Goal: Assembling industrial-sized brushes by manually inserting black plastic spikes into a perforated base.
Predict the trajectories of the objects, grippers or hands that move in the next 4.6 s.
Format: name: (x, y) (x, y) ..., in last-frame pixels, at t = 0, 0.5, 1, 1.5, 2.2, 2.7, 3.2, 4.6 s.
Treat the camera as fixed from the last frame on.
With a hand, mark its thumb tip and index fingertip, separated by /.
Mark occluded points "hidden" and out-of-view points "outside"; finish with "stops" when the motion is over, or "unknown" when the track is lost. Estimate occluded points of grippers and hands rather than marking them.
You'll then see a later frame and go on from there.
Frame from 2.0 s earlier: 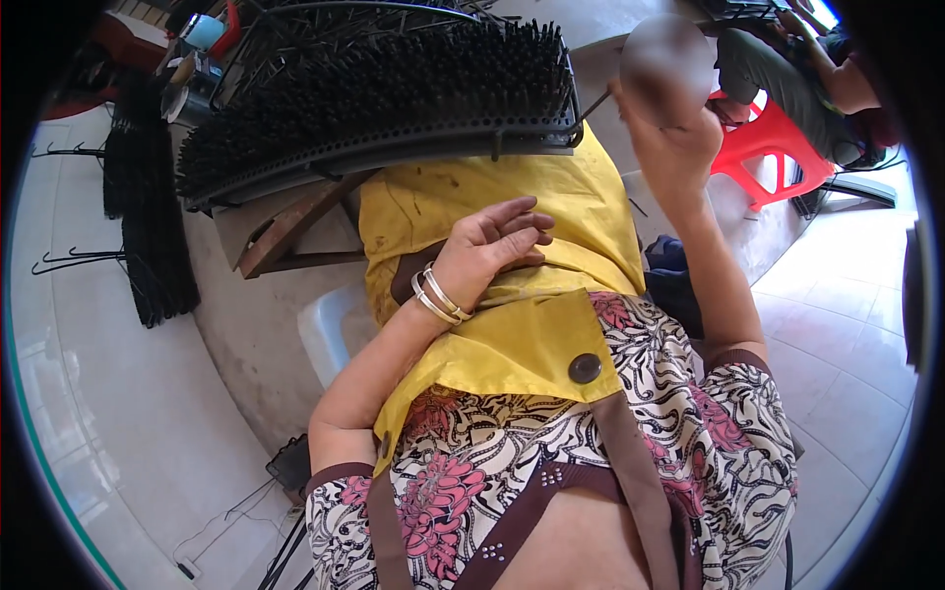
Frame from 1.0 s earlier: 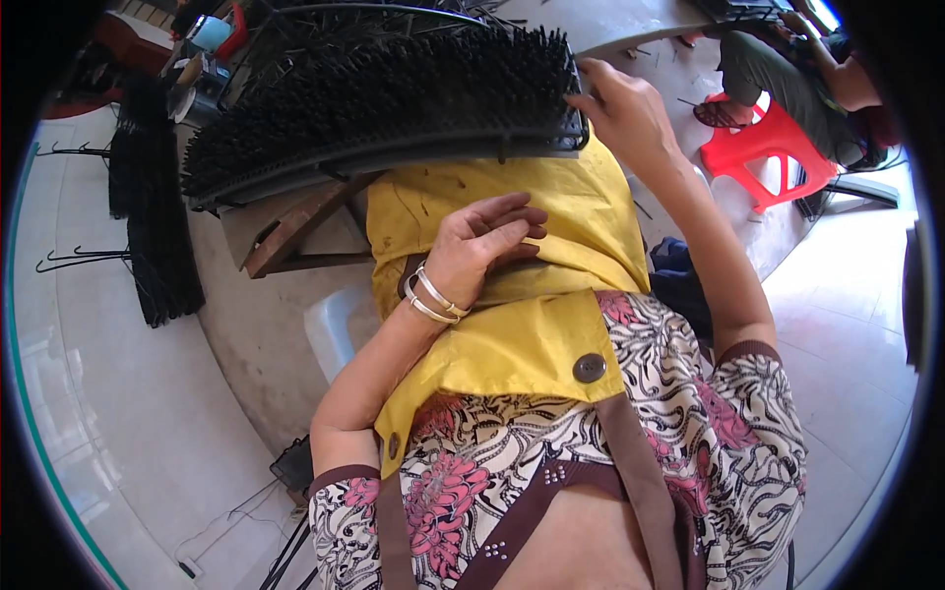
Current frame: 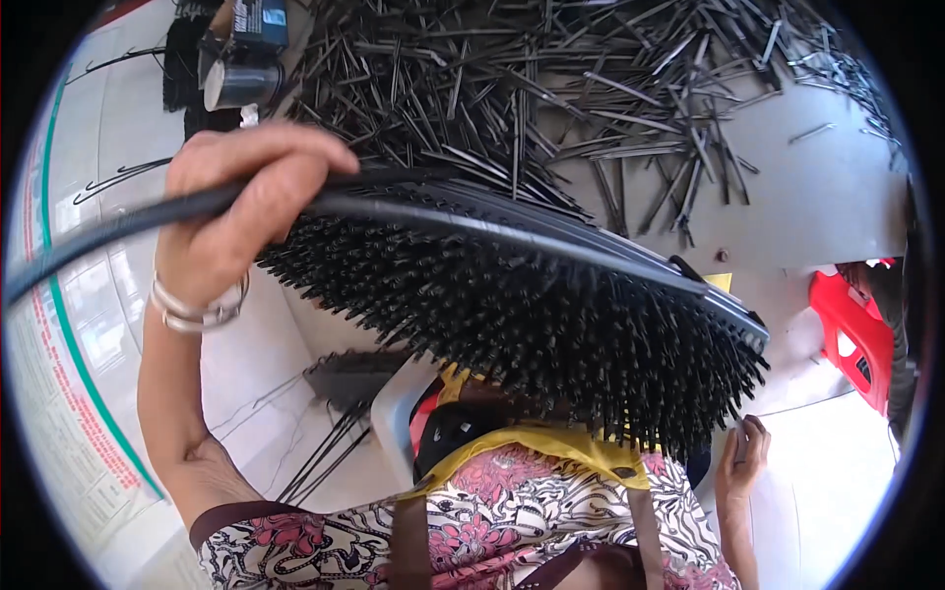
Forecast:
hooked rack filled with black spikes: (517, 310) (455, 246) (407, 314) (361, 364) (294, 332) (309, 315) (253, 323) (198, 168)
left hand: (320, 163)/(331, 172) (353, 285)/(336, 280) (337, 421)/(326, 392) (328, 435)/(314, 426) (270, 393)/(264, 391) (282, 368)/(278, 370) (235, 376)/(233, 372) (183, 187)/(193, 178)
right hand: (738, 432)/(746, 422) (723, 429)/(730, 420) (709, 437)/(717, 422) (764, 252)/(750, 238) (373, 325)/(329, 299) (307, 365)/(311, 347) (251, 371)/(261, 360) (197, 200)/(197, 197)

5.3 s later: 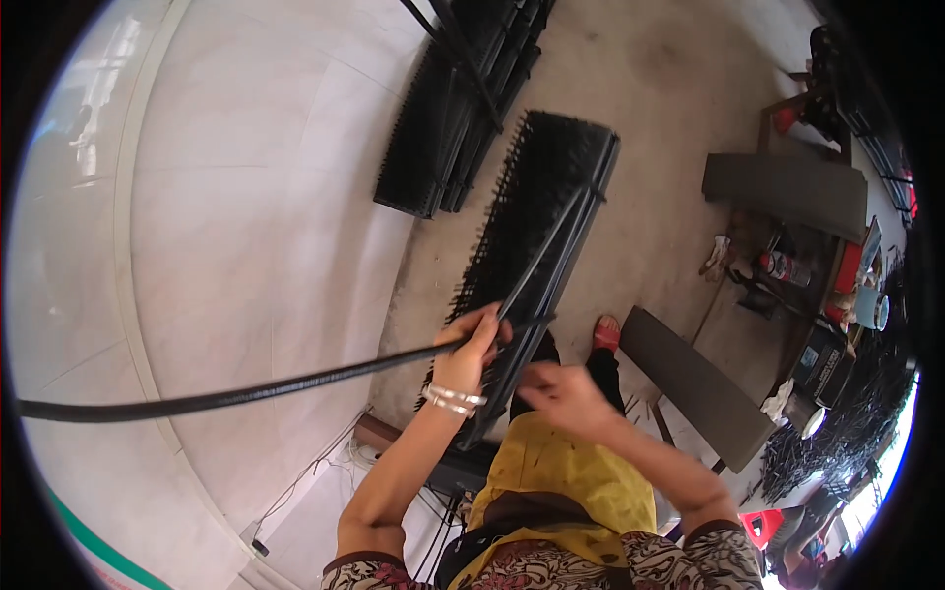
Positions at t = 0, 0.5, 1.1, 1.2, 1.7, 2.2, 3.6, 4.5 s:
hooked rack filled with black spikes: (529, 265) (467, 358) (436, 324) (432, 308) (450, 343) (485, 365) (401, 242) (396, 286)
hooked rack filled with black spikes: (440, 118) (440, 118) (437, 127) (436, 120) (477, 109) (485, 111) (456, 236) (518, 276)
hooked rack filled with black spikes: (477, 125) (477, 125) (479, 125) (478, 119) (511, 108) (521, 116) (478, 232) (523, 254)
left hand: (490, 315)/(502, 308) (438, 431)/(446, 418) (401, 432)/(410, 418) (393, 429)/(400, 414) (406, 494)/(405, 473) (451, 485)/(439, 453) (375, 327)/(375, 316) (380, 319)/(338, 288)
right hand: (526, 387)/(527, 375) outside outside outside (498, 123)/(526, 123) (613, 226)/(648, 221) (371, 505)/(373, 497) (520, 503)/(532, 494)

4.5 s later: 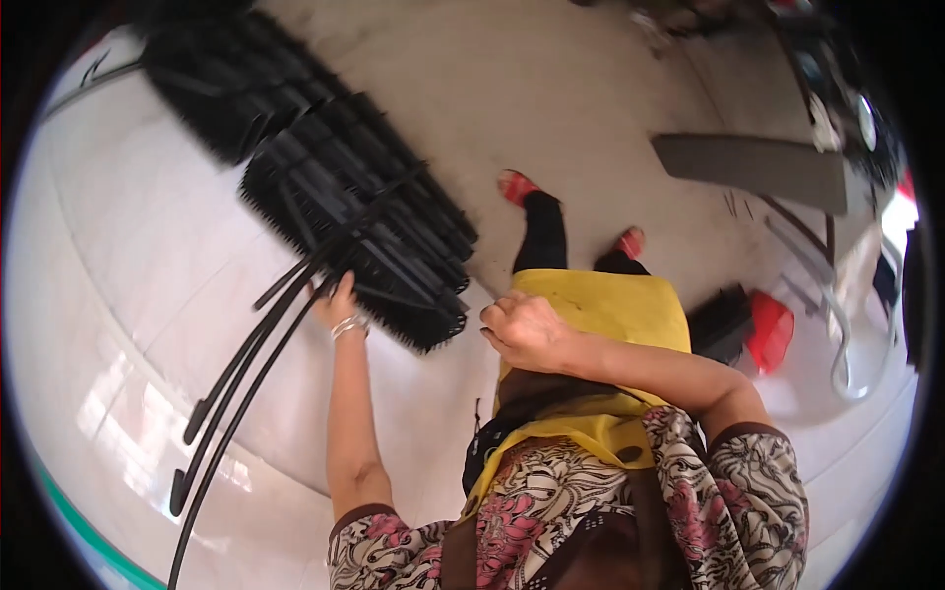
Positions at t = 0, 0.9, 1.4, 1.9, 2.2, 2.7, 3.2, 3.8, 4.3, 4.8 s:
hooked rack filled with black spikes: (347, 251) (305, 151) stops
small bunch of black plastic spikes: hidden (734, 206) (734, 206) (734, 206) (734, 206) (734, 206) (733, 197) (712, 205) (719, 209) (741, 242)
left hand: (345, 276)/(318, 280) (632, 281)/(625, 261) (813, 237)/(820, 235) (829, 215)/(834, 217) (831, 219)/(836, 220) (841, 232)/(843, 229) (829, 224)/(831, 222) (814, 224)/(818, 222) (807, 220)/(811, 220) (802, 216)/(807, 216)
right hand: (487, 334)/(491, 320) (685, 379)/(681, 379) (710, 322)/(710, 321) (732, 271)/(734, 272) (733, 238)/(734, 237) (728, 204)/(731, 202) (725, 187)/(731, 182) (702, 194)/(702, 192) (708, 206)/(710, 206) (733, 236)/(734, 238)

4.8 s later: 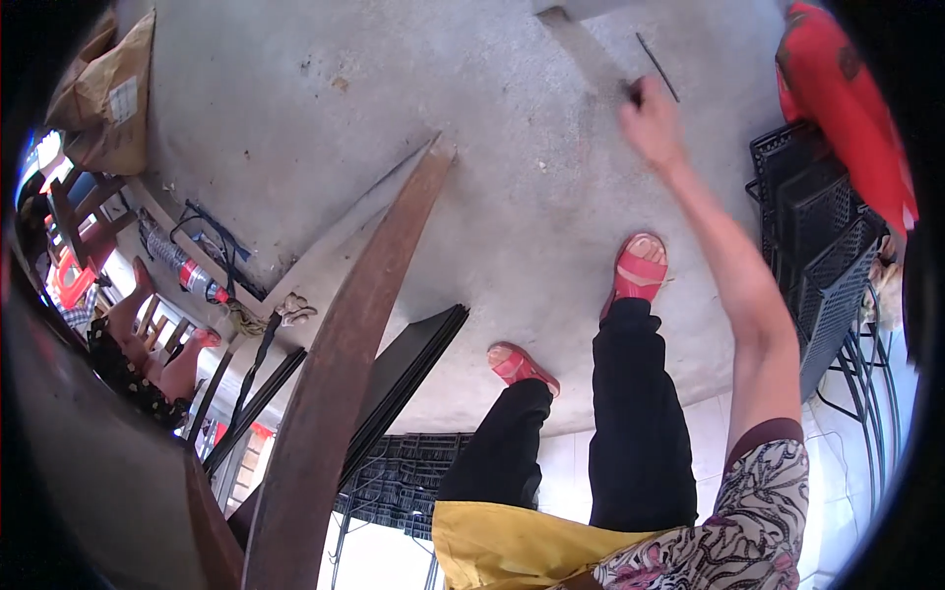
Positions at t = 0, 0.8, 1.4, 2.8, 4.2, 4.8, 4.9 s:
empty perforated black rack with hook: (834, 302) (834, 302) (834, 302) (806, 337) outside hidden hidden
small bunch of black plastic spikes: (635, 94) (586, 324) hidden hidden hidden hidden hidden
left hand: (302, 494)/(275, 489) outside (266, 508)/(236, 501) (500, 577)/(496, 568) (285, 583)/(236, 578) (273, 456)/(202, 398) (286, 460)/(211, 403)
right hand: (621, 102)/(629, 92) (597, 298)/(604, 302) unknown

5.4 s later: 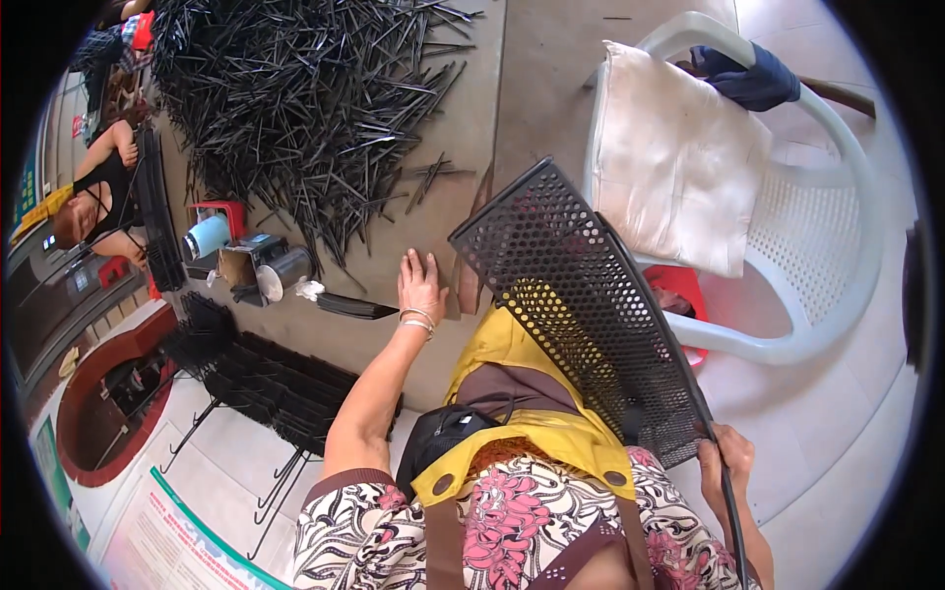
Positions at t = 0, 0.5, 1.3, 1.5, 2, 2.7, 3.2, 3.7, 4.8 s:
empty perforated black rack with hook: (588, 310) (586, 258) (584, 251) (585, 252) (552, 217) (416, 135) (407, 134) (405, 143) (416, 151)
left hand: (444, 289)/(432, 257) (440, 164)/(449, 135) (470, 130)/(490, 104) (467, 50)/(467, 26) (409, 188)/(427, 154) (387, 247)/(371, 242) (413, 250)/(403, 255) (414, 245)/(406, 252) (417, 241)/(421, 251)
right hand: (704, 442)/(703, 429) (726, 391)/(722, 379) (708, 383)/(707, 377) (707, 381)/(703, 374) (720, 329)/(717, 317) (486, 93)/(458, 67) (374, 48)/(386, 45) (385, 42)/(388, 43) (345, 26)/(352, 25)

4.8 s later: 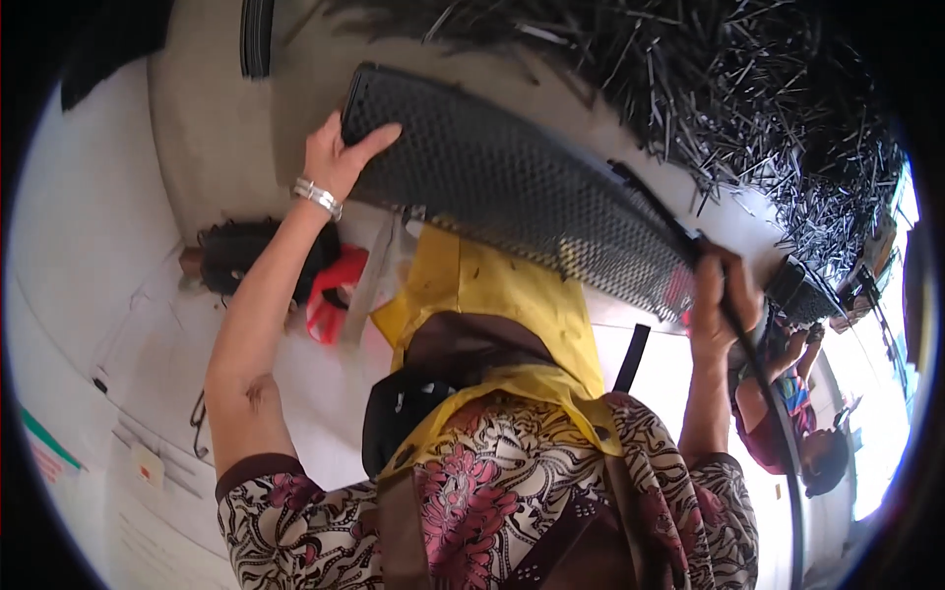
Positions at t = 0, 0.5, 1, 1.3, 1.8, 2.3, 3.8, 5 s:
empty perforated black rack with hook: (524, 192) (556, 199) stops
white plastic armchair with cushion: (376, 280) (376, 280) (503, 354) (505, 327) (475, 310) (581, 351) stops
left hand: (389, 132)/(372, 119) (312, 230)/(291, 221) (348, 306)/(343, 314) (342, 248)/(340, 252) (340, 238)/(339, 234) (333, 188)/(323, 185) (559, 53)/(618, 39) (574, 53)/(613, 39)
right hand: (708, 259)/(705, 246) (748, 306)/(755, 288) (579, 361)/(581, 363) (590, 349)/(588, 351) (599, 330)/(593, 338) (607, 321)/(603, 329) (583, 322)/(584, 327) (580, 330)/(583, 330)

